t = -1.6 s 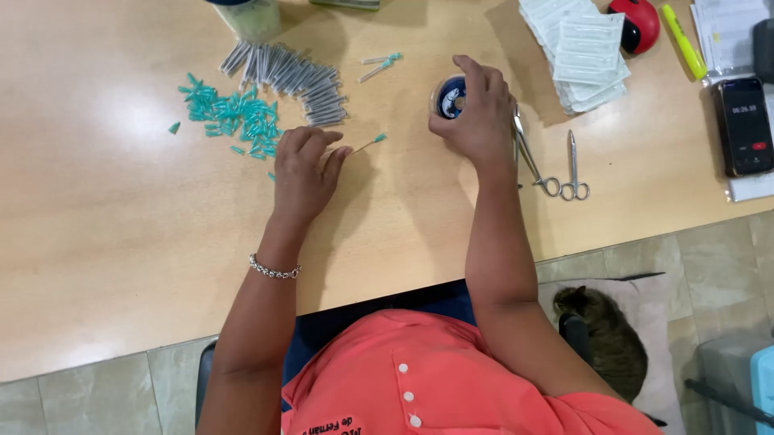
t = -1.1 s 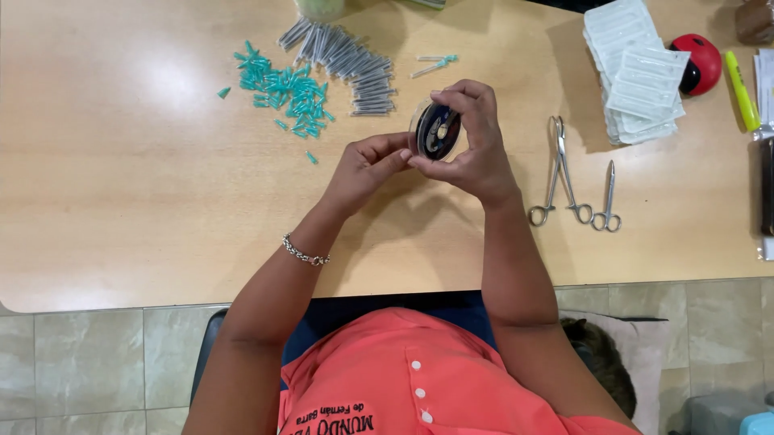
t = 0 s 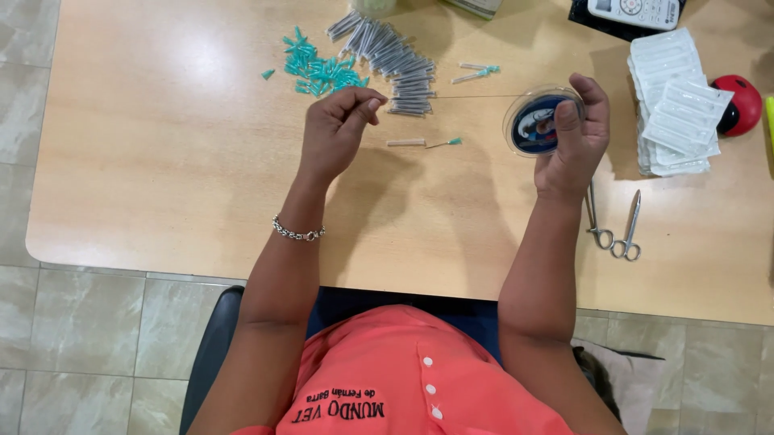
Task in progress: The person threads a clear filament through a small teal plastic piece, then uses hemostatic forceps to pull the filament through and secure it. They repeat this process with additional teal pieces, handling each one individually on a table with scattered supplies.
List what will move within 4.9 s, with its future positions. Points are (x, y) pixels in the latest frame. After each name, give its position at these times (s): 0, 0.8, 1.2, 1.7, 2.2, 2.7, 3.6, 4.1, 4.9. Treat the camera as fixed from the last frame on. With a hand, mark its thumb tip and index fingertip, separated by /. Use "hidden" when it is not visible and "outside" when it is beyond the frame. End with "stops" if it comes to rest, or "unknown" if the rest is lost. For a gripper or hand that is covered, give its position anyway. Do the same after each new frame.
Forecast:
blue fishing line spool: (542, 122) (477, 202) (515, 197) (559, 173) stops
length of thin filament: (445, 99) (319, 92) (289, 88) (316, 116) (382, 169) (380, 173) (370, 170) (364, 171) (361, 170)
small steel scissors: (630, 231) (630, 231) (630, 231) (630, 231) (630, 231) (630, 231) (630, 227) (656, 223) (551, 180)
left hand: (375, 101)/(382, 104) (166, 7)/(151, 73) (150, 32)/(140, 73) (323, 68)/(309, 67) (512, 172)/(511, 134) (507, 153)/(510, 150) (497, 145)/(499, 142) stops
right hand: (565, 102)/(577, 81) (452, 195)/(450, 179) (499, 179)/(489, 159) (544, 156)/(541, 155) (526, 168)/(518, 175) (534, 132)/(542, 141) (622, 248)/(631, 243) (623, 228)/(632, 229) (535, 189)/(533, 186)

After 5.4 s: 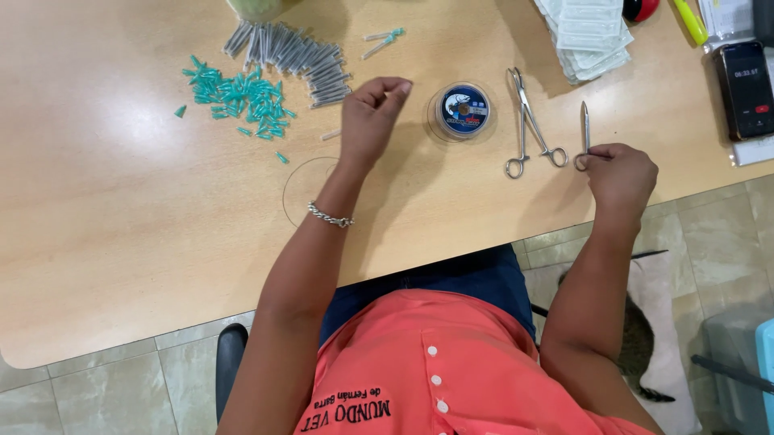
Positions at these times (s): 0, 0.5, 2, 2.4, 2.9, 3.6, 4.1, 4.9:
blue fishing line spool: (463, 110) (463, 99) (467, 45) stops
needle with teal hub: (383, 118) (383, 118) (383, 118) (383, 118) (383, 118) (355, 77) (329, 65) (344, 65)
length of thin filament: (302, 181) (273, 184) (271, 192) (281, 177) (420, 94) (441, 138) (387, 102) (382, 76)
left hand: (407, 86)/(411, 87) (347, 78)/(353, 78) (395, 110)/(389, 91) (387, 109)/(388, 102) (372, 96)/(370, 93) (354, 82)/(353, 70) (331, 70)/(325, 65) (347, 67)/(344, 54)
right hand: (581, 162)/(586, 154) (456, 118)/(450, 105) (399, 103)/(401, 80) (397, 110)/(396, 86) (449, 50)/(447, 47) (528, 14)/(526, 18) (403, 76)/(403, 74) (384, 88)/(386, 87)

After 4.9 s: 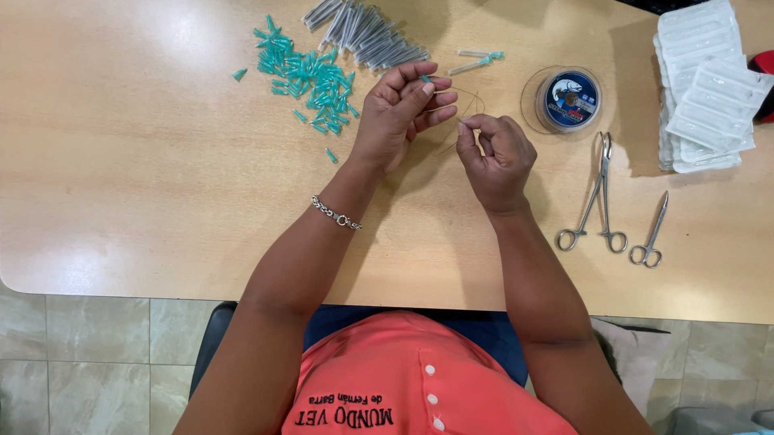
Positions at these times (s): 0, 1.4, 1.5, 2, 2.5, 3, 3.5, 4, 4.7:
length of thin filament: (466, 109) (486, 110) (472, 103) (457, 114) stops
left hand: (431, 87)/(432, 69) (416, 81)/(422, 64) (418, 83)/(422, 63) (426, 87)/(431, 67) (426, 86)/(430, 67) (429, 88)/(433, 69) (419, 81)/(421, 61) (430, 89)/(429, 60) (434, 90)/(421, 54)
right hand: (463, 122)/(467, 123) (510, 102)/(512, 103) (478, 110)/(479, 110) (464, 113)/(467, 113) (464, 114)/(467, 114) (458, 115)/(462, 111) (464, 118)/(470, 125) (449, 124)/(471, 102) (446, 126)/(465, 112)

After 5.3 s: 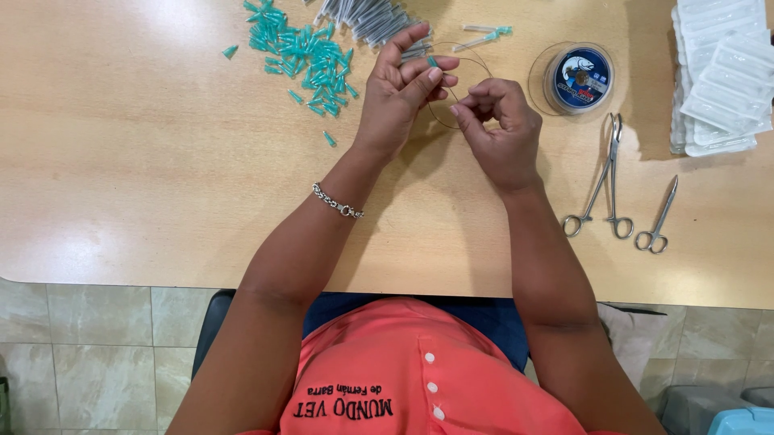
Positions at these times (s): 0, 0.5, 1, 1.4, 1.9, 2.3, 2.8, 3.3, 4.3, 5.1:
needle with teal hub: (434, 66) (470, 111) (463, 108) (463, 105) (467, 116) (466, 114) (469, 121) (468, 120) (466, 111) (468, 118)
length of thin filament: (462, 92) (469, 121) (505, 81) (503, 127) (493, 96) (473, 185) (482, 159) (518, 69) (502, 74) (505, 82)
left hand: (440, 71)/(425, 31) (470, 118)/(471, 59) (464, 112)/(468, 99) (462, 110)/(468, 96) (468, 121)/(474, 108) (467, 120)/(474, 107) (470, 124)/(478, 113) (468, 124)/(476, 111) (467, 117)/(475, 105) (468, 123)/(475, 110)
right hand: (454, 107)/(473, 93) (475, 100)/(477, 102) (646, 66)/(637, 55) (534, 72)/(536, 71) (524, 70)/(519, 71) (553, 57)/(569, 36) (488, 89)/(510, 67) (553, 64)/(574, 61) (509, 81)/(532, 60) (486, 102)/(480, 101)

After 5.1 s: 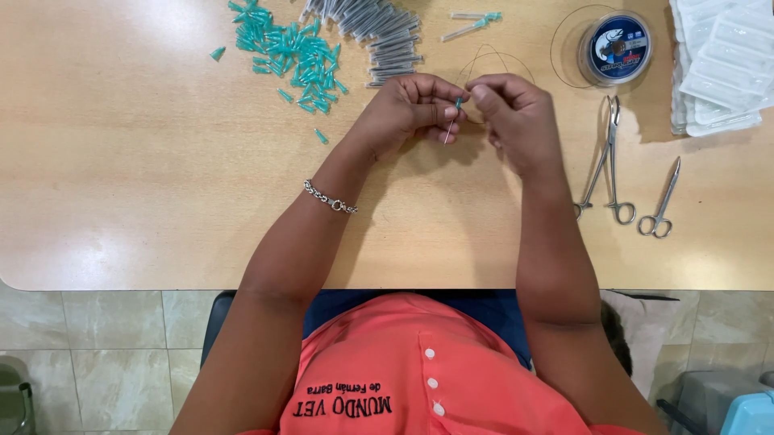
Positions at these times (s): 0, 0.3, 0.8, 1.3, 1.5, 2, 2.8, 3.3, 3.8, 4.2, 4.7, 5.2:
needle with teal hub: (457, 109) (459, 110) (460, 112) (459, 111) (460, 111) (458, 111) (446, 92) (447, 92) (450, 70) (451, 72) (456, 75) (458, 75)
length of thin filament: (493, 70) (494, 68) (494, 65) (491, 66) (491, 65) (491, 64) (485, 97) (471, 92) (463, 90) stops
steel hemostatic forceps: (607, 162) (607, 162) (607, 162) (607, 162) (607, 162) (607, 162) (607, 162) (586, 193) (579, 180) (451, 157) (446, 140) (447, 140)
left hand: (457, 114)/(464, 100) (459, 117)/(466, 102) (459, 120)/(467, 106) (457, 119)/(463, 105) (458, 118)/(466, 104) (458, 118)/(466, 104) (448, 100)/(445, 85) (443, 90)/(441, 80) (439, 73)/(435, 63) (442, 74)/(438, 67) stops
right hand: (475, 91)/(469, 91) (469, 91)/(465, 89) (471, 87)/(475, 92) (468, 88)/(472, 91) (470, 86)/(474, 91) (470, 85)/(473, 89) (572, 189)/(603, 171) (563, 243)/(616, 216) (507, 224)/(536, 220) (414, 223)/(426, 211) (414, 191)/(422, 199) (414, 187)/(425, 201)

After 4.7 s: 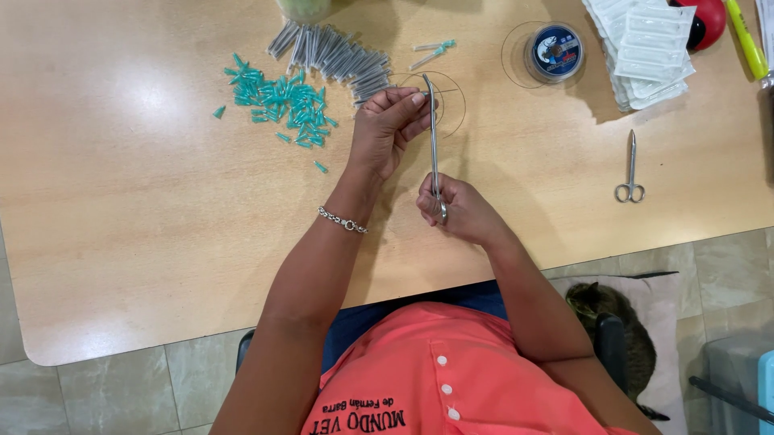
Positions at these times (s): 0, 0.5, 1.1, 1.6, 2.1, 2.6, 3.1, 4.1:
steel hemostatic forceps: (434, 147) (435, 147) (434, 146) (434, 146) (429, 151) (434, 149) (437, 160) (539, 143)
left hand: (420, 96)/(417, 92) (421, 96)/(417, 92) (423, 96)/(416, 94) (427, 99)/(426, 96) (415, 100)/(414, 108) (426, 102)/(425, 108) (423, 103)/(432, 103) (416, 101)/(430, 93)
right hand: (414, 198)/(422, 206) (413, 196)/(425, 207) (413, 194)/(425, 207) (413, 193)/(430, 202) (433, 205)/(439, 218) (409, 194)/(433, 203) (424, 219)/(433, 215) (543, 187)/(570, 147)

